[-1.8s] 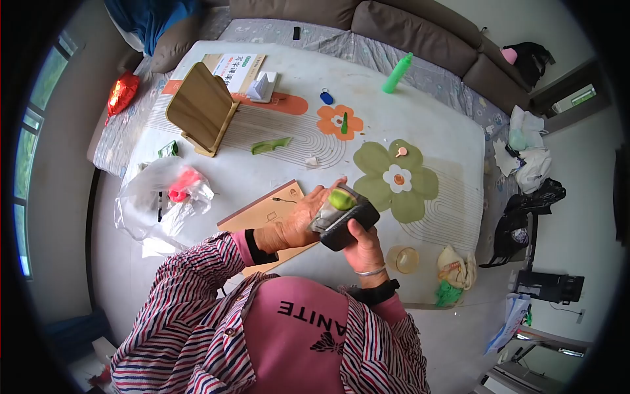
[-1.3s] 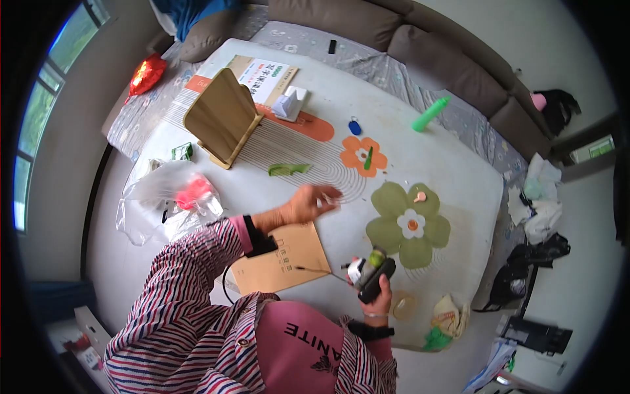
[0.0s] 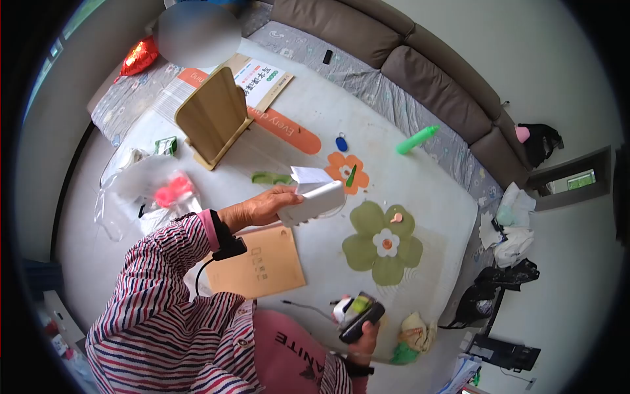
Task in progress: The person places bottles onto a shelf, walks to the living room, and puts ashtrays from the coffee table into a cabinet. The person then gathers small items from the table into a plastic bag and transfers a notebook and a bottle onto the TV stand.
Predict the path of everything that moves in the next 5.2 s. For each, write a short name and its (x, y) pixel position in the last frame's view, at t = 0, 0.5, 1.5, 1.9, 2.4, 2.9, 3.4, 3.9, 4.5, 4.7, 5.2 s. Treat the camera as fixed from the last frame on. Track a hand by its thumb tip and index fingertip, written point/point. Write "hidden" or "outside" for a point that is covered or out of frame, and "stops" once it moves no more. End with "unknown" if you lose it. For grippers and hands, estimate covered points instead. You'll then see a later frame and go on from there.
black case and green packet bunch: (361, 316) (316, 349) (225, 289) (191, 237) (164, 231) (143, 215) (136, 196) (133, 196) (137, 201) (139, 199) (143, 200)
white power bank with folded paper: (314, 195) (291, 336) (188, 283) (166, 235) (143, 242) (128, 228) (123, 210) (121, 213) (128, 216) stops
clear plastic bag: (148, 195) (148, 195) (148, 195) (144, 197) (151, 201) (101, 206) (160, 180) (99, 193) (54, 218) (51, 219) (115, 194)
left hand: (299, 196)/(311, 200) (302, 316)/(313, 308) (202, 291)/(203, 287) (128, 247)/(126, 242) (75, 138)/(75, 144) unknown
right hand: (367, 322)/(360, 296) (305, 355)/(342, 323) (224, 290)/(221, 268) (197, 237)/(181, 219) (160, 229)/(163, 220) (138, 210)/(144, 208) (132, 183)/(131, 196) (131, 187)/(131, 198) (134, 191)/(136, 200) (137, 191)/(138, 199) (141, 193)/(143, 200)

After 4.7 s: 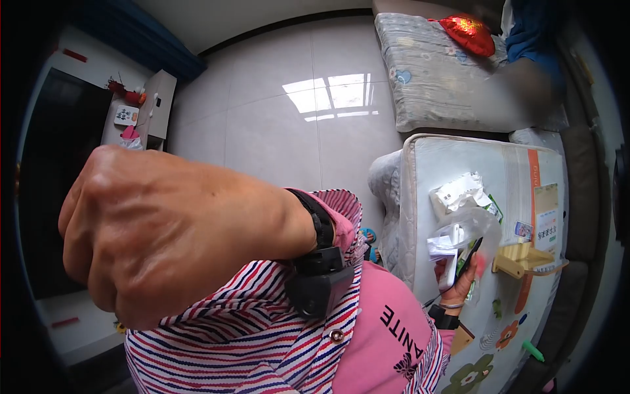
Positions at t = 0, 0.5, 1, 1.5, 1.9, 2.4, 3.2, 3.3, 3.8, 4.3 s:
black case and green packet bunch: (469, 258) (476, 271) (477, 275) (479, 267) (475, 260) (484, 256) stops
white power bank with folded paper: (445, 254) (453, 266) (454, 262) (467, 258) hidden hidden hidden hidden hidden hidden
clear plastic bag: (469, 232) (498, 249) (493, 259) (502, 274) (521, 315) (520, 315) (505, 294) (502, 294) (500, 302) (511, 304)
left hand: (85, 216)/(84, 250) (512, 162)/(500, 161) (474, 243)/(496, 217) (498, 264)/(511, 249) (503, 325)/(524, 293) (534, 301)/(541, 276) (514, 291)/(513, 279) (512, 288)/(510, 280) (512, 290)/(513, 286) (519, 297)/(520, 282)
right hand: (477, 253)/(459, 245) (485, 270)/(467, 259) (481, 274)/(477, 259) (487, 261)/(483, 250) (488, 258)/(483, 255) (480, 290)/(492, 278) (497, 323)/(502, 322) (486, 339)/(491, 336) outside (496, 316)/(500, 313)

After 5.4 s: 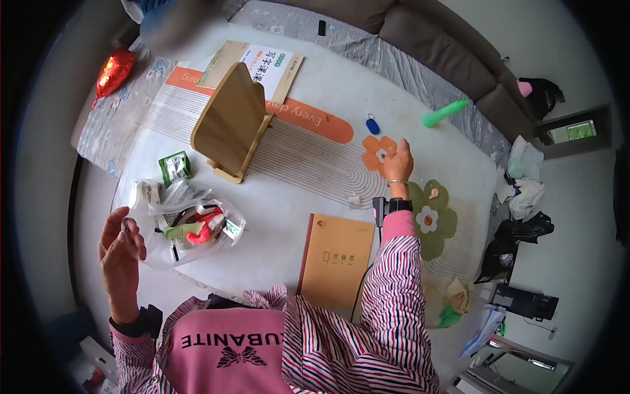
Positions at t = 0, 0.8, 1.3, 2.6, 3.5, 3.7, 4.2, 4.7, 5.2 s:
black case and green packet bunch: (174, 217) (174, 217) (174, 217) (174, 217) (79, 261) (71, 287) (108, 297) (153, 303) (148, 291)
clear plastic bag: (187, 227) (189, 230) (187, 243) (161, 269) (81, 272) (72, 297) (88, 304) (97, 352) (131, 319)
green comb: (183, 231) (183, 231) (183, 231) (183, 231) hidden hidden hidden (145, 317) (151, 304)
blue key fob: (372, 126) (258, 194) hidden hidden hidden hidden hidden hidden hidden
small white cube: (354, 200) (354, 200) (354, 200) (354, 200) (354, 200) (354, 200) (284, 248) hidden hidden
left hand: (120, 234)/(126, 204) (124, 239)/(131, 215) (114, 250)/(119, 226) (98, 262)/(103, 239) unknown
right hand: (388, 144)/(396, 133) (260, 200)/(261, 182) (280, 212)/(283, 202) (291, 238)/(305, 218) (263, 240)/(276, 220) (264, 238)/(272, 221) (261, 262)/(265, 253) (154, 342)/(152, 337) (264, 247)/(275, 228)

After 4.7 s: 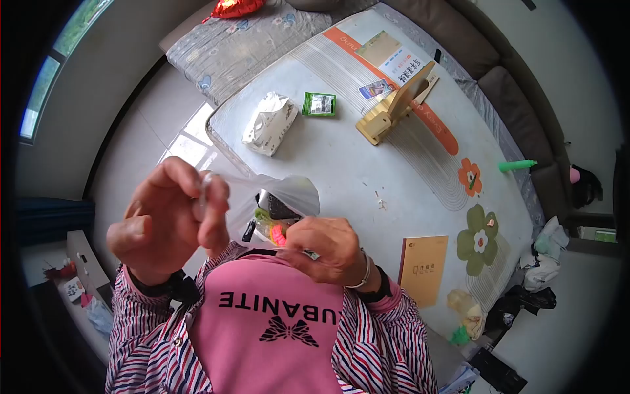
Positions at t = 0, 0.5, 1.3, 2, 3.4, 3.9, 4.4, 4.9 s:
black case and green packet bunch: (277, 206) (275, 191) (177, 159) (187, 161) hidden hidden hidden hidden
clear plastic bag: (273, 207) (268, 206) (167, 177) (186, 177) (343, 188) (332, 173) stops
green comb: (262, 217) (275, 206) (236, 194) (201, 182) (318, 184) stops
brown notebook: (423, 270) (423, 270) (423, 270) (423, 270) (410, 268) (447, 265) (398, 214) (397, 223)
left hand: (135, 225)/(192, 178) (102, 222)/(143, 168) unknown
right hand: (288, 244)/(299, 234) (395, 202)/(409, 189) (341, 181)/(357, 163) (325, 208)/(342, 189) (403, 308)/(396, 309) (439, 310)/(430, 304) (441, 338)/(438, 338) (476, 330)/(476, 328)

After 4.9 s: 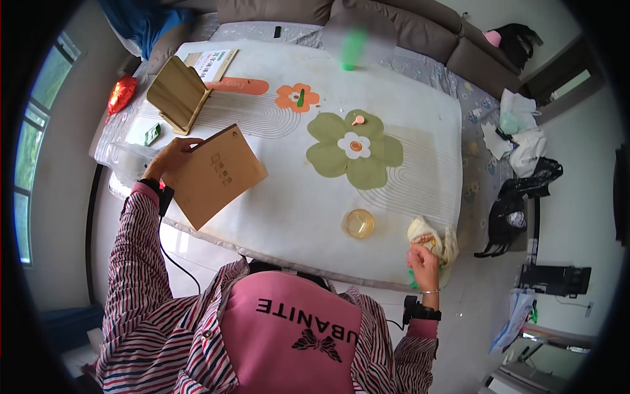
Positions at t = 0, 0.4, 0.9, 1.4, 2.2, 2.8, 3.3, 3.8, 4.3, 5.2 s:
brown notebook: (215, 175) (230, 167) stops
transparent plastic sheet: (397, 153) (397, 153) (397, 153) (397, 153) (384, 145) (350, 128) (368, 149) (358, 136) (344, 135) (246, 148)
left hand: (194, 153)/(202, 140) (260, 112)/(260, 105) (358, 120)/(361, 107) (340, 127)/(340, 120) (282, 159)/(282, 146) (280, 156)/(280, 146) (281, 156)/(282, 147) (281, 153)/(281, 146) (280, 143)/(285, 142) (227, 135)/(239, 136)
right hand: (410, 250)/(412, 247) (415, 173)/(422, 163) (394, 165)/(408, 152) (394, 163)/(407, 151) (375, 106)/(390, 98) (331, 94)/(330, 84) (383, 146)/(405, 129) (388, 143)/(393, 144) (394, 104)/(388, 91) (309, 94)/(316, 93)

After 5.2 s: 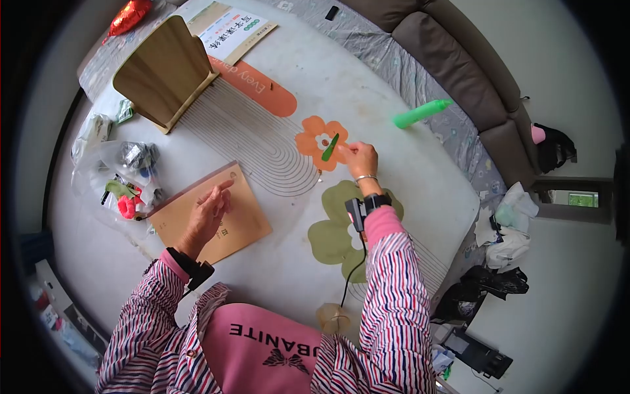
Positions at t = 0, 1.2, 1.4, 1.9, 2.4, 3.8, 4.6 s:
transparent plastic sheet: (236, 187) (127, 184) (130, 188) (150, 216) (176, 221) (213, 222) (221, 202)
amber glass cup: (333, 318) (333, 318) (333, 318) (333, 318) (333, 318) (337, 317) (303, 185)
left hand: (217, 185)/(232, 181) (107, 232)/(123, 242) (102, 241)/(115, 244) (108, 261)/(120, 262) (126, 251)/(144, 244) (181, 275)/(203, 269) (188, 262)/(203, 261)
right hand: (341, 149)/(349, 147) (317, 175)/(312, 173) (302, 222)/(296, 221) (319, 207)/(321, 204) (260, 264)/(262, 262) (325, 326)/(340, 317) (299, 203)/(311, 201)

